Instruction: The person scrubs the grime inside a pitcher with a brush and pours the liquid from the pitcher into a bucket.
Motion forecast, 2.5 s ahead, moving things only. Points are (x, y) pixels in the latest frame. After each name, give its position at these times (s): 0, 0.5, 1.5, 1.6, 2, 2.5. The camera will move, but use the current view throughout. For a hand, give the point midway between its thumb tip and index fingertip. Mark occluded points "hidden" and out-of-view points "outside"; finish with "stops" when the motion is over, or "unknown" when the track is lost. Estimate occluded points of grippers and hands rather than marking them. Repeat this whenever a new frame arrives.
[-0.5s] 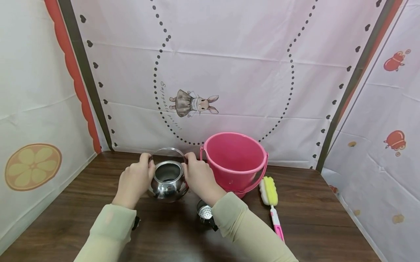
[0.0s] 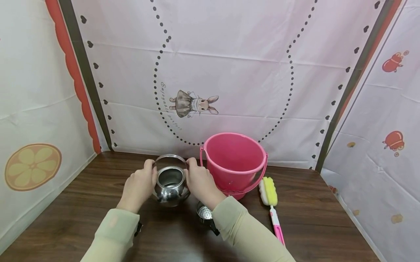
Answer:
left hand: (147, 165) (147, 171) (148, 175) stops
right hand: (178, 166) (177, 172) (176, 175) stops

